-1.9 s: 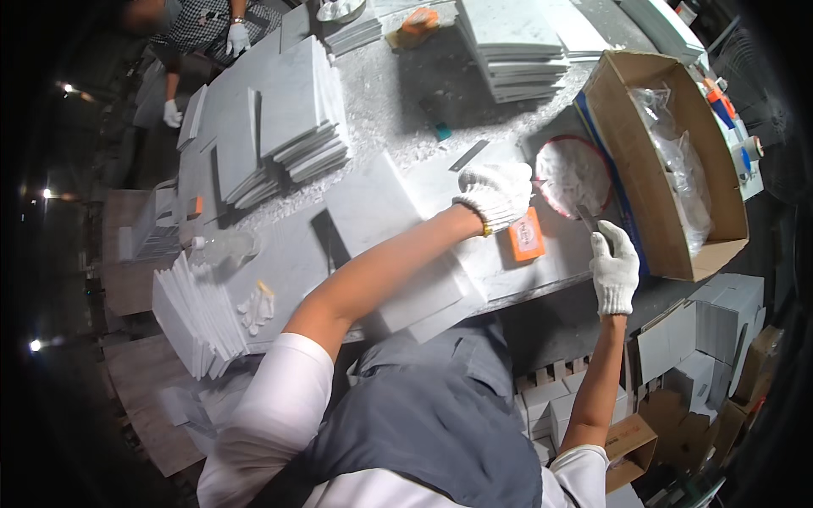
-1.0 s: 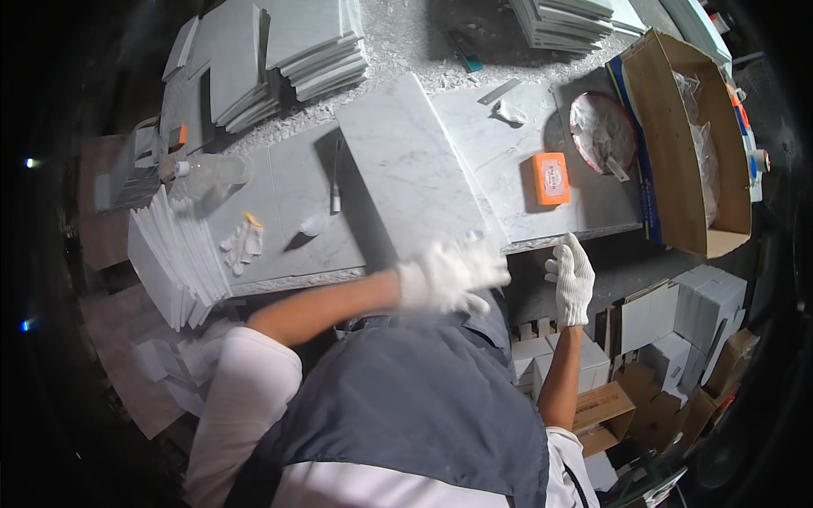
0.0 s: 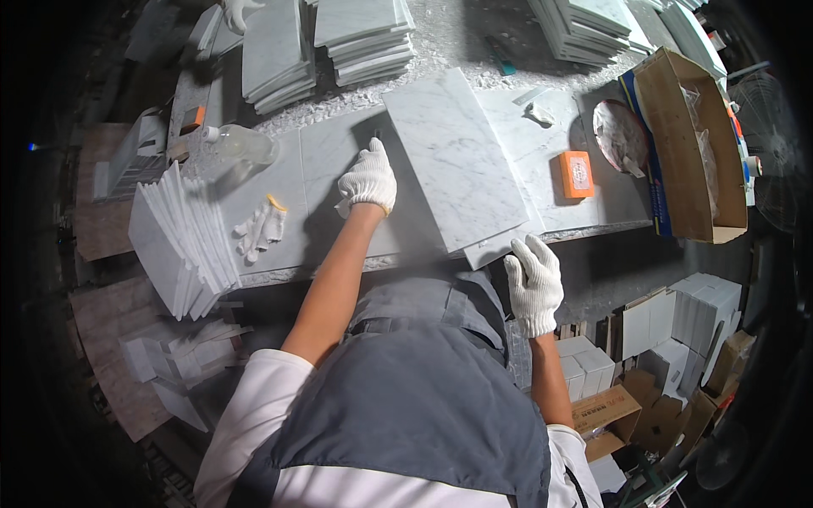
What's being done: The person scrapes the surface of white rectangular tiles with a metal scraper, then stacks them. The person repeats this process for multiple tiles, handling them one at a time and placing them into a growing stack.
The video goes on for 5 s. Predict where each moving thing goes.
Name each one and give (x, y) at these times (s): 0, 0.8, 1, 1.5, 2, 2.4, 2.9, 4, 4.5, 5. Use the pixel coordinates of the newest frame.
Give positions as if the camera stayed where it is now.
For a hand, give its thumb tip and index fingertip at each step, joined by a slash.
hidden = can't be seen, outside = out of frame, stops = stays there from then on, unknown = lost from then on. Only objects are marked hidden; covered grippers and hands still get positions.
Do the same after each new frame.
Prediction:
white marker pen: (377, 135) (513, 233) (525, 245) (552, 264) (550, 259) (545, 253) (541, 250) (576, 269) (560, 280) (539, 293)
left hand: (380, 168)/(373, 152) (482, 254)/(487, 203) (480, 263)/(476, 239) (502, 285)/(487, 282) (508, 269)/(503, 252) (482, 257)/(478, 237) (481, 257)/(482, 235) (507, 261)/(500, 242) (492, 262)/(486, 242) (480, 292)/(488, 276)
right hand: (510, 260)/(516, 244) (500, 230)/(485, 224) (518, 236)/(503, 234) (522, 261)/(510, 265) (525, 240)/(533, 226) (520, 234)/(525, 225) (517, 233)/(521, 225) (558, 247)/(560, 238) (543, 266)/(531, 253) (515, 279)/(506, 272)

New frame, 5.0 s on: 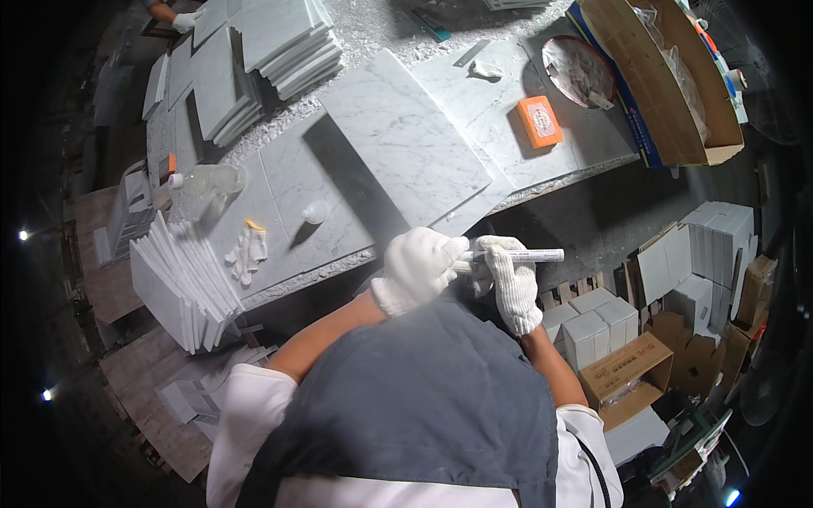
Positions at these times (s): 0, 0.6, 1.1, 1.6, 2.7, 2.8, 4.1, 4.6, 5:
white marble tile: (404, 140) (404, 140) (400, 136) (397, 144) (255, 50) (254, 45) (318, 19) outside outside
white marker pen: (514, 257) (508, 106) (477, 113) stops
left hand: (457, 268)/(462, 249) (400, 198)/(381, 190) (410, 187)/(383, 199) (385, 179)/(363, 196) (229, 74)/(242, 77) (229, 68)/(240, 70) (290, 50)/(289, 65) (280, 28)/(265, 16) (283, 32)/(269, 23)
right hand: (488, 247)/(480, 242) (496, 138)/(517, 139) (461, 167)/(468, 134) (454, 194)/(456, 163) (422, 146)/(423, 124) (426, 145)/(424, 122) (367, 57)/(362, 66) (391, 18)/(384, 18) (391, 5)/(377, 3)

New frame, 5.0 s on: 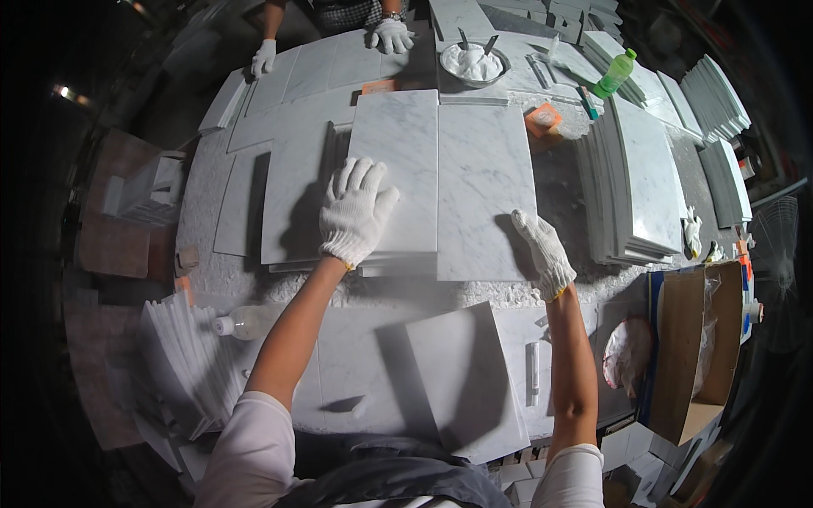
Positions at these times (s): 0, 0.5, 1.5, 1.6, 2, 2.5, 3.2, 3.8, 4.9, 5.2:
white marble tile: (485, 190) (484, 190) (486, 185) (488, 185) (498, 240) (390, 331) (237, 369) (150, 346) (207, 372) (228, 390)
left hand: (391, 194)/(379, 168) (393, 194)/(381, 168) (393, 191)/(384, 170) (394, 191)/(384, 169) (393, 189)/(382, 165) (302, 366)/(339, 332) (210, 406)/(217, 381) (149, 397)/(154, 374) (190, 396)/(195, 380) (211, 417)/(216, 403)
right hand: (514, 230)/(502, 219) (505, 218)/(502, 217) (508, 217)/(504, 211) (510, 221)/(504, 213) (527, 301)/(511, 300) (445, 412)/(444, 395) (390, 455)/(368, 438) (450, 392)/(451, 378) (457, 385)/(460, 369) (455, 385)/(460, 368)

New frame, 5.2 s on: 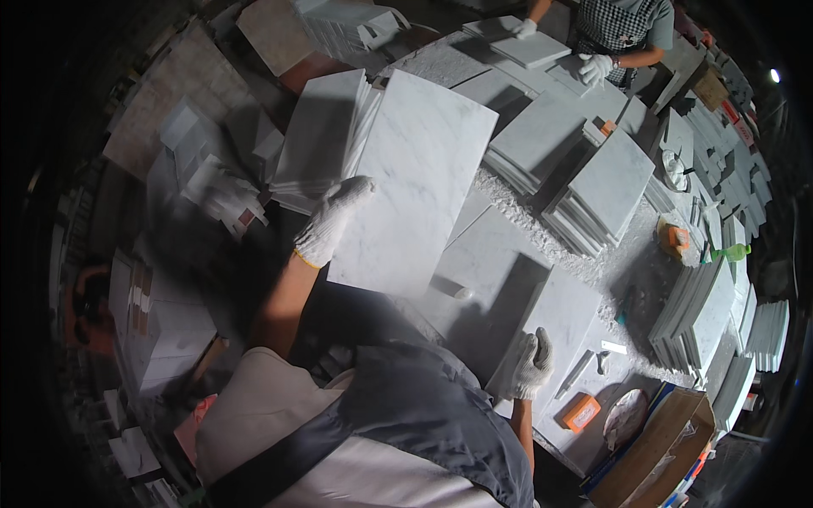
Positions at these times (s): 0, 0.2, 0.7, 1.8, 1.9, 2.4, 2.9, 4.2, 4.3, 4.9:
white marble tile: (412, 182) (419, 199) (425, 228) (489, 151) (504, 135) (550, 82) (555, 90) (537, 133) stops
left hand: (367, 183)/(373, 181) (366, 202)/(373, 200) (361, 220)/(373, 215) (451, 126)/(458, 127) (465, 112)/(472, 114) (519, 66)/(519, 68) (531, 69)/(531, 75) (528, 116)/(521, 128) (529, 117)/(520, 127) (526, 135)/(538, 124)
right hand: (532, 338)/(541, 330) (530, 339)/(539, 331) (490, 328)/(471, 300) (550, 310)/(566, 295) (549, 310)/(561, 296) (550, 317)/(559, 303) (551, 321)/(559, 306) (546, 331)/(556, 314) stops

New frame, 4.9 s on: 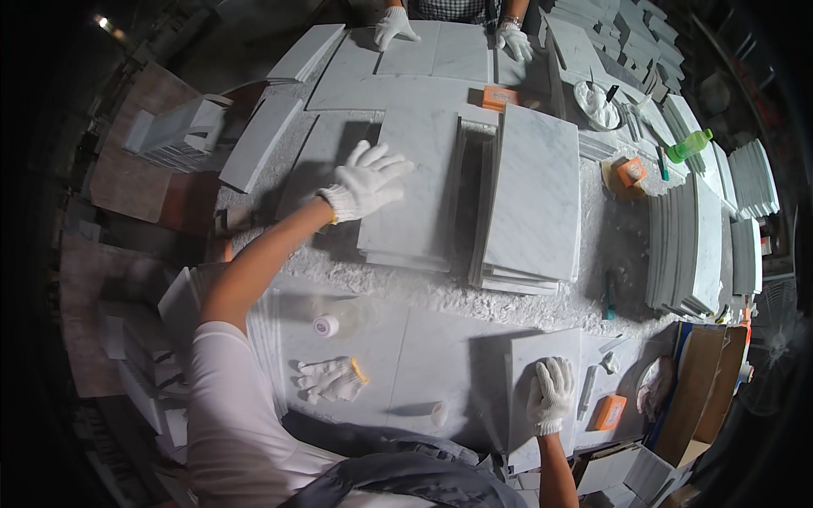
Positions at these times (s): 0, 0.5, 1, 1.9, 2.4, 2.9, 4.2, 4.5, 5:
left hand: (398, 191)/(404, 162) (418, 186)/(431, 165) (391, 140)/(397, 130) (349, 203)/(347, 201) (332, 233)/(330, 227) (312, 259)/(308, 274) (493, 495)/(486, 488) (497, 496)/(489, 492) (504, 497)/(500, 486)

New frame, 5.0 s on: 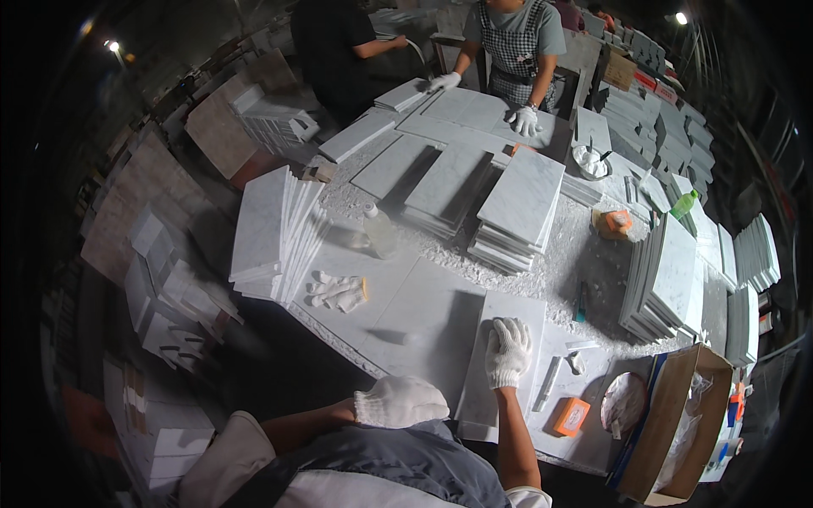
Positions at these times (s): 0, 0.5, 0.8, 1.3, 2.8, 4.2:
left hand: (443, 413)/(442, 409) (442, 417)/(442, 411) (443, 417)/(442, 412) (437, 408)/(443, 403) (440, 355)/(453, 350) (426, 397)/(438, 392)

